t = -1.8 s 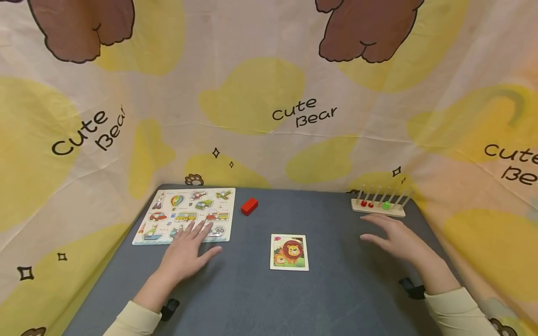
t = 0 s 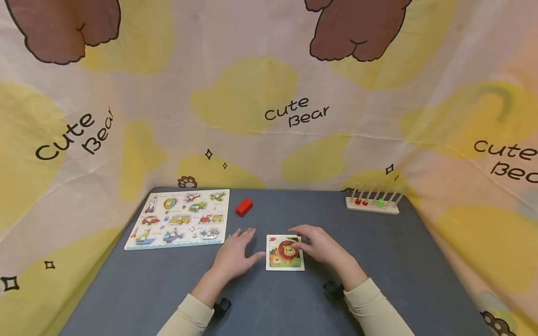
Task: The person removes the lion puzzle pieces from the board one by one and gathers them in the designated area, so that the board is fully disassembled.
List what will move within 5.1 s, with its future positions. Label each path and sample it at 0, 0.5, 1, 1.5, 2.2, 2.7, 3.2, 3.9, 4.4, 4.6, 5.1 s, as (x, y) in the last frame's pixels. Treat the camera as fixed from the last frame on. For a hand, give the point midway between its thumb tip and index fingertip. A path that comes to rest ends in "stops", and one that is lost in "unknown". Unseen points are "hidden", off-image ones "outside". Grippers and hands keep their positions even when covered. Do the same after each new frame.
white puzzle piece with pink mark: (274, 241) (274, 241) (274, 239) (274, 239) (274, 238) (274, 238) (277, 233) (292, 229) (302, 228) (307, 228) (320, 225)
left hand: (257, 242) (266, 245) stops
right hand: (288, 241) (275, 242) (270, 242) (272, 243) (272, 242) (272, 241) (273, 234) (288, 227) (298, 226) (304, 224) (316, 221)

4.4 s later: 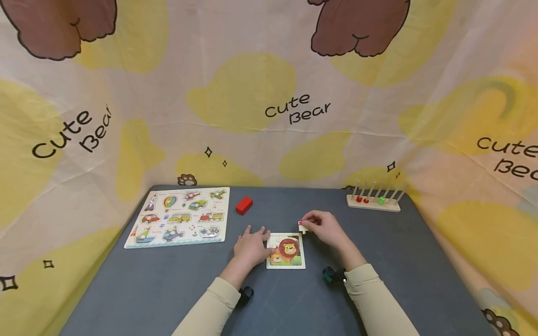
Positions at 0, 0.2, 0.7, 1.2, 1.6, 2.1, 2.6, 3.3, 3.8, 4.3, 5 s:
white puzzle piece with pink mark: (303, 227) (308, 226) (321, 223) (328, 223) stops
right hand: (299, 224) (304, 223) (317, 220) (324, 219) (323, 221) (325, 216) (319, 214) (306, 217) (297, 224) (285, 233) (276, 243)

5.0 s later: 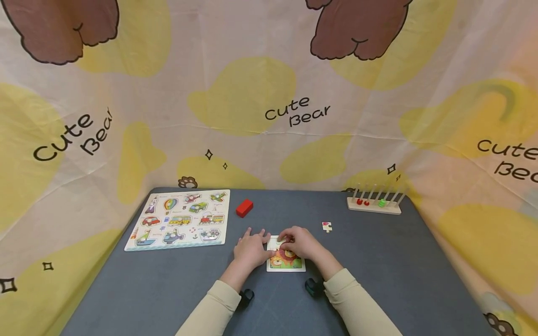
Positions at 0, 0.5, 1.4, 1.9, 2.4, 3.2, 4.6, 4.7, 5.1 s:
puzzle piece with sky and brown mane: (285, 241) (285, 241) (285, 238) (294, 230) (306, 226) (328, 222) (342, 226) stops
right hand: (276, 245) (276, 246) (280, 239) (291, 228) (304, 224) (327, 219) (340, 222) (340, 220) (336, 217)

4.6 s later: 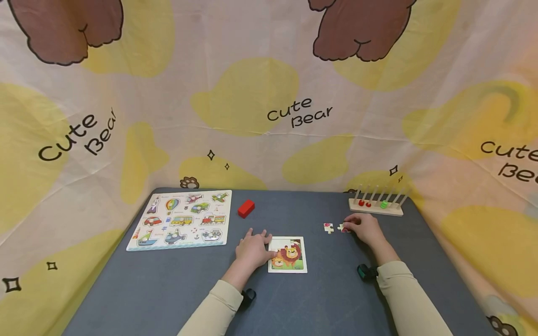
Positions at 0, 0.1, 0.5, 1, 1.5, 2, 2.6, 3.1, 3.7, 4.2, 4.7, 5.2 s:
corner puzzle piece with mane and foliage: (298, 245) (298, 245) (298, 245) (298, 245) (298, 245) (298, 245) (298, 243) (298, 243) (298, 243) (299, 241) (300, 239) (319, 231)
right hand: (342, 224) (342, 222) (338, 218) (324, 222) (313, 226) (303, 232) (292, 242) (290, 249) (291, 249) (292, 243) (295, 237) (314, 227)

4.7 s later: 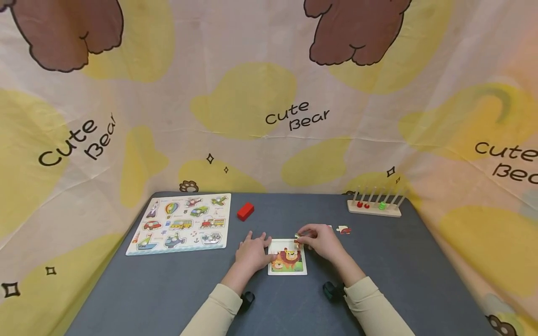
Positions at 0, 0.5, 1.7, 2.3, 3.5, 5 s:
corner puzzle piece with mane and foliage: (299, 241) (318, 232) (357, 228) (359, 228) hidden (359, 230)
right hand: (294, 238) (313, 229) (354, 222) (355, 226) (340, 219) (289, 237)

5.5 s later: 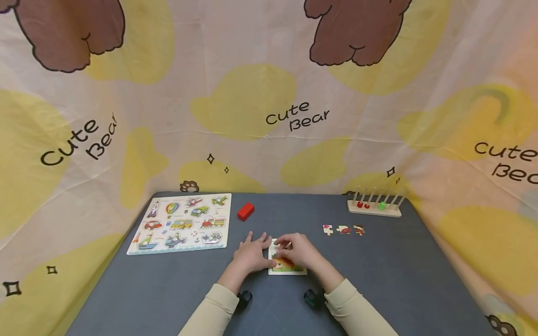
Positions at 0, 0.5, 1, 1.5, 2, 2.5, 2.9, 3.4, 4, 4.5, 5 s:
edge puzzle piece with greenery and cub: (276, 255) (276, 253) (277, 252) (281, 248) (293, 239) (314, 235) (327, 236) (331, 240) stops
right hand: (272, 251) (271, 257) (271, 254) (278, 243) (291, 237) (313, 232) (327, 234) (331, 238) (330, 234) (313, 236) (290, 246)

